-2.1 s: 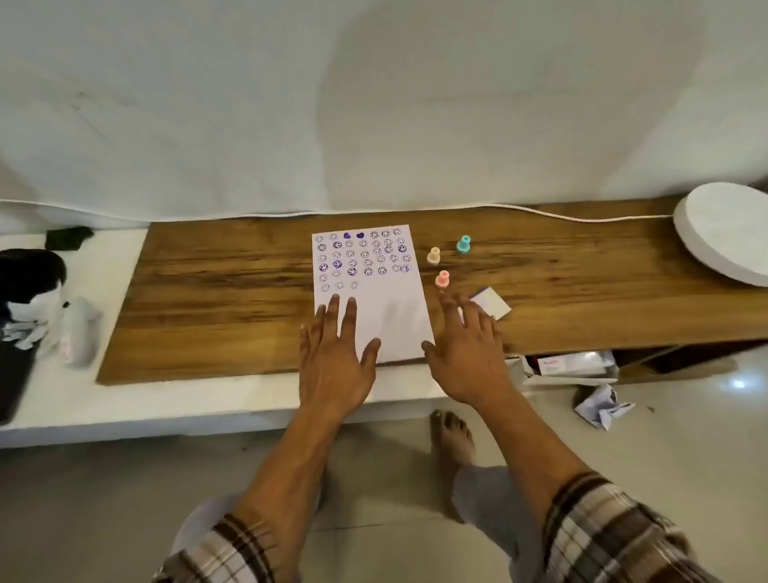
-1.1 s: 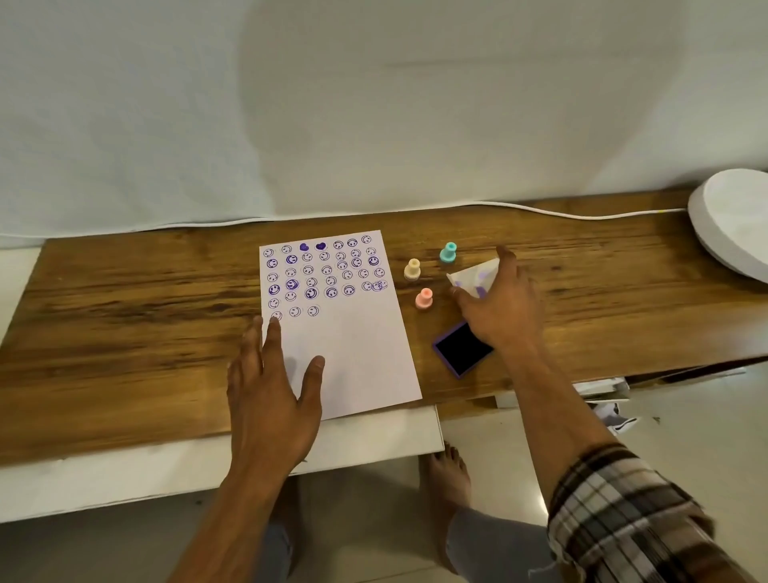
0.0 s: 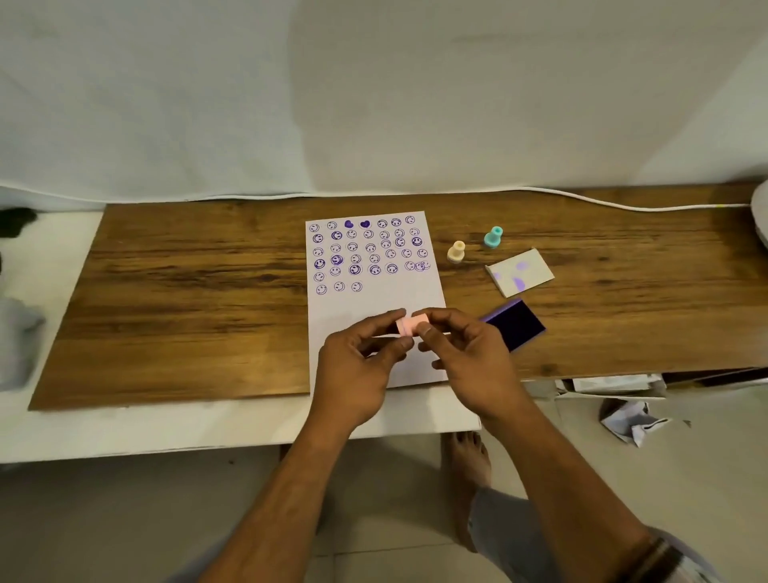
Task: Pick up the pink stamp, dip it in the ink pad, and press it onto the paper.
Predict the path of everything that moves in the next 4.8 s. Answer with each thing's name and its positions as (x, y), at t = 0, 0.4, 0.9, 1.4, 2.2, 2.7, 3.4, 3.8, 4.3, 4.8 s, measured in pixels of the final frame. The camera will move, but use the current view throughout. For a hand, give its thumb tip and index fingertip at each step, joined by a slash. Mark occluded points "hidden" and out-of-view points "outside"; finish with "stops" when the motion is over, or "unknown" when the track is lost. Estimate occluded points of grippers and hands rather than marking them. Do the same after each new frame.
pink stamp: (415, 323) (422, 321) (472, 302) (501, 326) (496, 328) (426, 281) (373, 275) (376, 284) (374, 283) (430, 267)
small pink stamp cap: (401, 327) (407, 322) (379, 314) (372, 312) (374, 321) (369, 343) (369, 344) (370, 345) (367, 330) (364, 316)
left hand: (407, 341)/(403, 309) (409, 337)/(404, 315) (380, 326)/(382, 317) (374, 320)/(375, 315) (380, 329)/(373, 317) (363, 351)/(360, 340) (366, 350)/(358, 330) (365, 349)/(358, 333) (368, 360)/(358, 329) (365, 324)/(360, 312)
right hand: (419, 322)/(416, 310) (421, 319)/(419, 307) (467, 303)/(473, 290) (500, 326)/(502, 313) (498, 351)/(502, 323) (427, 287)/(428, 265) (386, 279)/(380, 261) (390, 282)/(381, 267) (388, 282)/(380, 271) (427, 273)/(428, 261)

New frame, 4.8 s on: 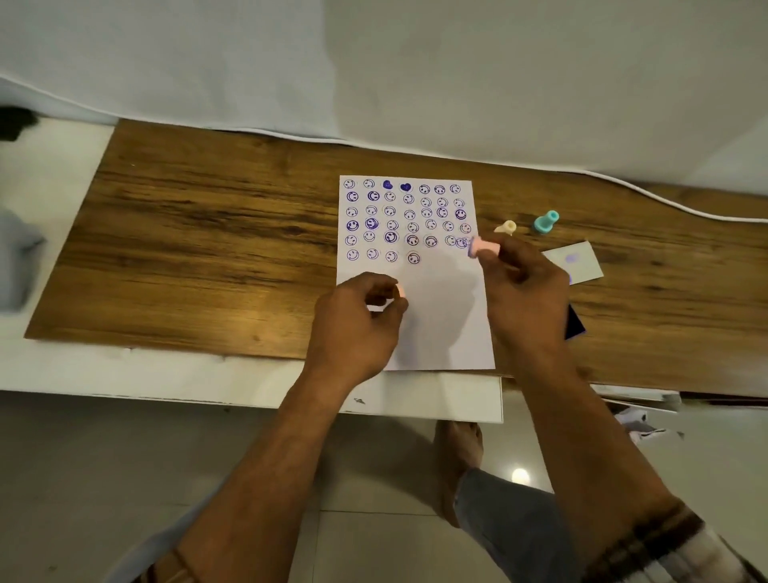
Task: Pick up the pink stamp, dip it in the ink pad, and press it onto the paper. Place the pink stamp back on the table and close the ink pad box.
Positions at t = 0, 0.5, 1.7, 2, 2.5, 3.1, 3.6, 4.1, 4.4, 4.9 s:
pink stamp: (484, 246) (448, 288) (532, 276) stops
small pink stamp cap: (401, 290) (423, 289) hidden hidden hidden hidden hidden hidden hidden hidden
white ink-stained ink pad lid: (574, 263) (574, 263) (567, 264) (567, 260) (563, 320) (544, 322) (479, 333) (478, 324) (483, 321) (489, 320)
purple ink pad: (572, 322) (572, 322) (572, 322) (572, 322) (572, 322) (548, 306) (463, 322) (465, 316) stops
left hand: (402, 299)/(396, 284) (418, 302)/(416, 282) (399, 295)/(399, 264) (394, 294)/(395, 265) (381, 285)/(382, 259) (387, 284)/(389, 262) (443, 304)/(465, 316) (447, 303)/(466, 306) stops
right hand: (479, 253)/(482, 240) (450, 294)/(451, 272) (557, 265)/(594, 230) (542, 266)/(604, 236) (531, 330)/(608, 280) (509, 337)/(579, 289) (448, 371)/(495, 288) (453, 370)/(492, 284) (465, 365)/(497, 278) (472, 365)/(501, 277)

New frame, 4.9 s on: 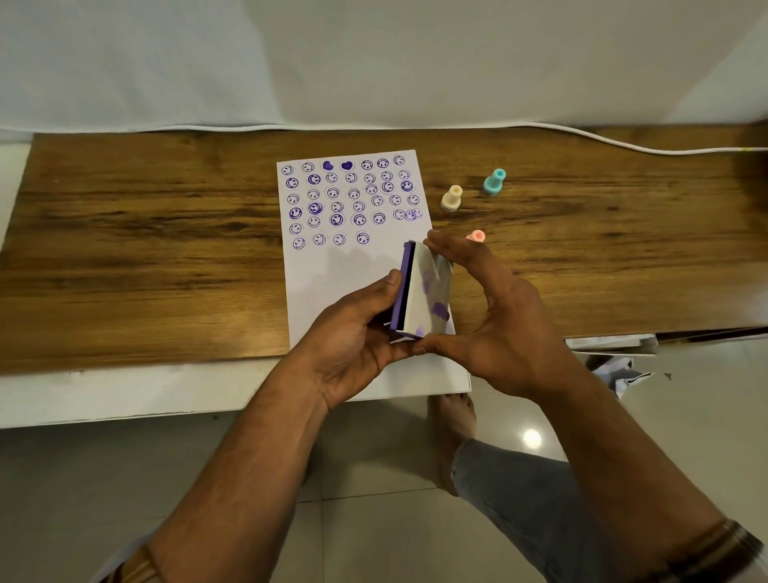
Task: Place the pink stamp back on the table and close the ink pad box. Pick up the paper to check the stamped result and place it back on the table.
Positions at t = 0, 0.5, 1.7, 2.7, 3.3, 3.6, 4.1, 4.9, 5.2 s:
white ink-stained ink pad lid: (428, 290) (432, 287) (426, 292) (509, 272) (522, 257) stops
purple ink pad: (403, 286) (404, 284) (407, 290) (496, 258) (503, 237) stops
white paper with purple stamp prints: (365, 264) (365, 264) (365, 264) (365, 264) (364, 234) (355, 237) (352, 196) (348, 192) (346, 192)
left hand: (395, 281)/(414, 279) (393, 278)/(411, 274) (401, 287)/(417, 279) (345, 277)/(332, 254) (343, 260)/(296, 237) (303, 282)/(303, 269) (296, 269)/(294, 251) (295, 263)/(293, 247) (294, 262)/(290, 246)
right hand: (418, 338)/(438, 244) (423, 333)/(443, 239) (415, 336)/(431, 241) (482, 295)/(534, 247) (396, 316)/(408, 275) (399, 306)/(412, 266) (431, 257)/(437, 256) (432, 254)/(435, 251) (432, 252)/(435, 250)

